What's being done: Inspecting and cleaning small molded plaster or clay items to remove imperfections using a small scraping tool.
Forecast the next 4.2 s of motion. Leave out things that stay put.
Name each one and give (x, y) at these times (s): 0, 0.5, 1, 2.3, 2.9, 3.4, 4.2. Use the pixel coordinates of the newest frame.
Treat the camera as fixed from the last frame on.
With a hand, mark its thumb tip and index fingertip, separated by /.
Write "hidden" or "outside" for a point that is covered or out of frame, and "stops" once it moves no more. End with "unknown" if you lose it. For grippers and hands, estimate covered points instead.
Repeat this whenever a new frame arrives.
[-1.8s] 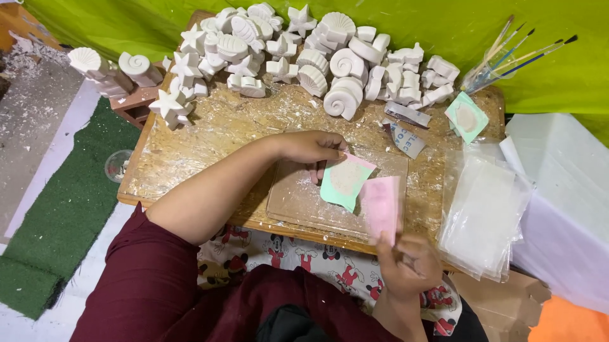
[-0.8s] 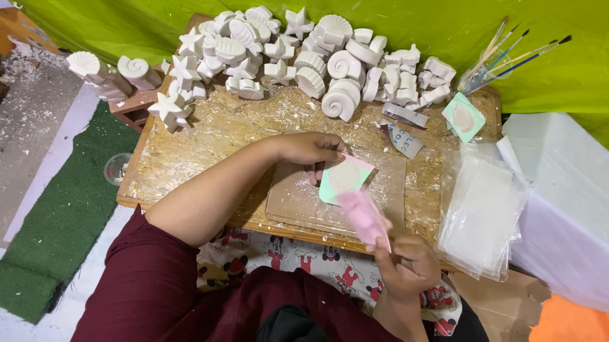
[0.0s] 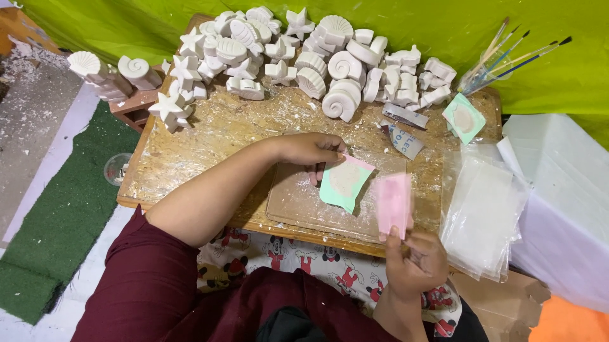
pink silicone mold: (394, 203) (360, 226) (398, 205) (389, 203) (392, 197) (364, 214) (375, 221)
right hand: (397, 233)/(405, 243) (386, 241)/(393, 245) (400, 233)/(403, 249) (391, 232)/(401, 245) (397, 226)/(404, 234) (382, 234)/(392, 249) (404, 232)/(410, 237)

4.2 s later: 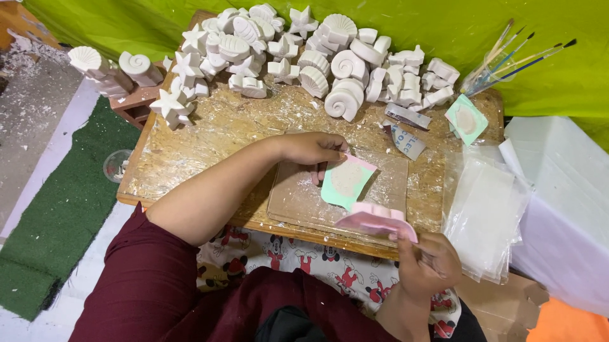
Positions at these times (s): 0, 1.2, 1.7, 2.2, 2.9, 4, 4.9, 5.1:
pink silicone mold: (377, 221) (411, 202) (434, 188) (437, 193) (481, 197) stops
green scallop shell mold: (466, 120) (466, 120) (466, 120) (466, 120) (466, 120) (500, 120) (416, 224) (427, 225)
white plaster scallop shell: (466, 121) (466, 121) (466, 121) (466, 121) (466, 121) (500, 123) (424, 226) (437, 226)
right hand: (406, 232)/(412, 237) (424, 227)/(433, 238) (442, 209)/(464, 205) (450, 222)/(458, 208) (486, 179)/(491, 174) (524, 130)/(517, 135) (427, 207)/(424, 210) (441, 204)/(438, 201)

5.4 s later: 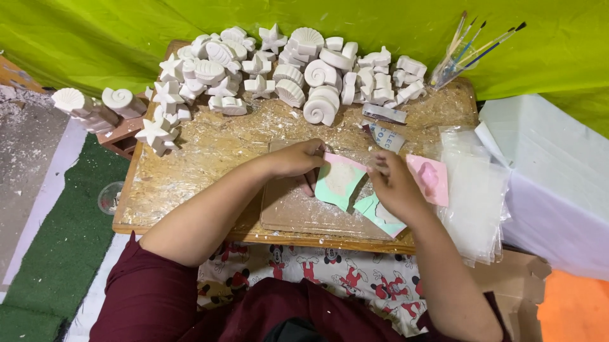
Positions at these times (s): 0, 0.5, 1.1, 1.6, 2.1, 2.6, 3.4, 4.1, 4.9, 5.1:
green and pink filled mold: (340, 180) (342, 177) (349, 161) (379, 112) (383, 103) (446, 109) stops
green scallop shell mold: (380, 216) (380, 216) (380, 216) (380, 216) (380, 216) (380, 216) (386, 186) (349, 119) (354, 122) (352, 124)
white plaster scallop shell: (385, 214) (385, 214) (385, 214) (385, 214) (385, 214) (385, 214) (391, 185) (351, 120) (357, 124) (356, 125)
left hand: (319, 161)/(325, 156) (323, 162)/(330, 153) (325, 143)/(332, 132) (360, 97)/(370, 82) (371, 86)/(374, 72) (362, 113)/(370, 94) (341, 158)/(349, 160) (327, 123)/(327, 115) (328, 120)/(323, 122) (329, 123)/(325, 125)
right hand: (368, 171)/(372, 156) (368, 165)/(367, 145) (379, 150)/(379, 125) (405, 103)/(407, 90) (403, 94)/(404, 82) (415, 91)/(422, 79) (405, 190)/(401, 196) (377, 116)/(379, 121) (375, 119)/(378, 126) (378, 119)/(380, 127)

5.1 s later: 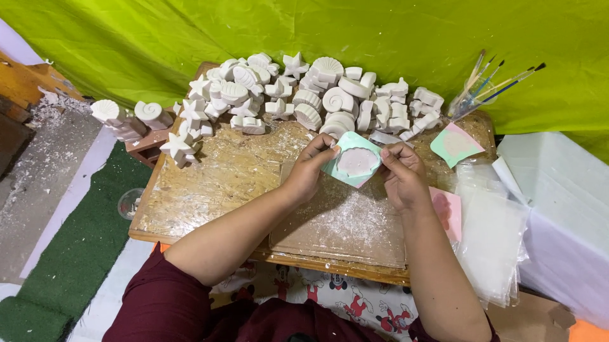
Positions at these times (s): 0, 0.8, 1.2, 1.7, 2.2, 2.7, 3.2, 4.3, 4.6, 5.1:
green scallop shell mold: (354, 160) (357, 159) (356, 159) (361, 155) (370, 155) (375, 158) (376, 158) (377, 148) (381, 147) (391, 148)
left hand: (339, 151)/(334, 152) (338, 149)/(333, 150) (338, 147)/(334, 148) (351, 160)/(341, 126) (361, 179)/(355, 141) (360, 179)/(355, 145) (359, 180)/(356, 144) (358, 173)/(349, 139) stops
right hand: (388, 149)/(390, 157) (389, 149)/(391, 157) (392, 151)/(390, 157) (393, 147)/(392, 152) (389, 150)/(386, 154) (398, 147)/(392, 151) (400, 147)/(396, 152) (405, 146)/(394, 142) (407, 145)/(401, 143) (419, 148)/(403, 139)

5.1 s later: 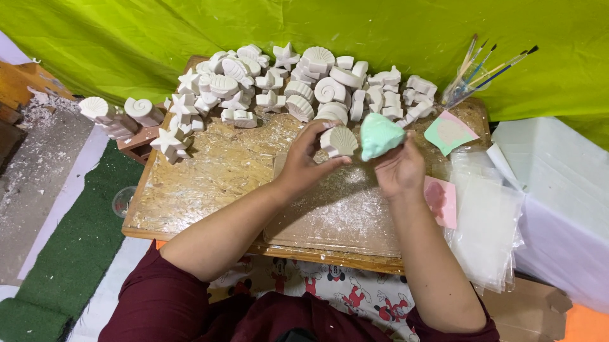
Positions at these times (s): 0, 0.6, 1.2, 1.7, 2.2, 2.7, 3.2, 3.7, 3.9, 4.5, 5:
green scallop shell mold: (381, 136) (378, 142) (373, 145) (375, 150) (376, 151) (447, 131) (560, 183) stops
white plaster scallop shell: (339, 142) (332, 134) (338, 143) (340, 145) (341, 146) (335, 137) (333, 135) (331, 131) (330, 133) (328, 135) (323, 142)
sandpaper piece with printed back: hidden hidden hidden hidden hidden (394, 155) (394, 155) (394, 155) (394, 155) (390, 156) (382, 130)
left hand: (348, 162)/(336, 129) (327, 135)/(335, 125) (336, 145)/(342, 137) (336, 150)/(343, 131) (339, 150)/(345, 130) (329, 141)/(335, 131) (325, 142)/(326, 118) (321, 134)/(327, 118) (318, 133)/(323, 115) (313, 123)/(335, 124) (308, 123)/(344, 125)
right hand: (411, 137)/(395, 128) (395, 139)/(387, 124) (368, 151)/(387, 127) (375, 147)/(382, 137) (381, 140)/(385, 137) (461, 124)/(509, 112) (540, 170)/(584, 182) (532, 157)/(557, 151) (479, 132)/(489, 123) (384, 163)/(385, 151) (391, 143)/(389, 144)

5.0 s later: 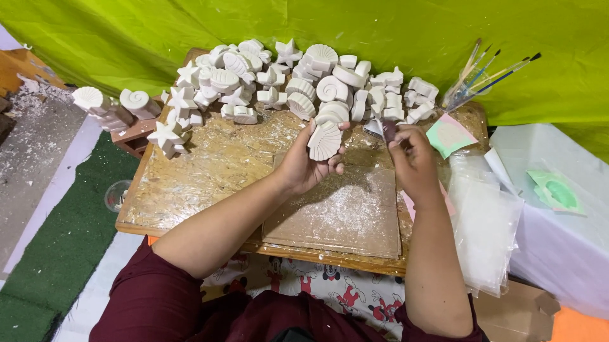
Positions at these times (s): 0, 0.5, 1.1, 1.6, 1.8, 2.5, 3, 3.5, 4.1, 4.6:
white plaster scallop shell: (325, 141) (332, 146) (335, 148) (335, 148) (336, 147) (337, 142) (338, 142) (336, 145) stops
sandpaper piece with printed back: (385, 131) (418, 132) (414, 136) (411, 139) (400, 131) (372, 140) (367, 145) (393, 146) (404, 153) hidden
left hand: (312, 121)/(347, 125) (330, 138)/(344, 129) (331, 142)/(333, 131) (335, 143)/(335, 130) (335, 142)/(336, 130) (333, 141)/(338, 124) (335, 142)/(335, 125) (331, 142)/(341, 130) stops
right hand: (393, 144)/(392, 145) (426, 136)/(429, 128) (419, 135)/(419, 122) (420, 133)/(410, 122) (393, 144)/(401, 129) (360, 156)/(361, 143) (375, 154)/(367, 146) (403, 143)/(396, 142) (396, 153)/(401, 151) (383, 149)/(389, 140)

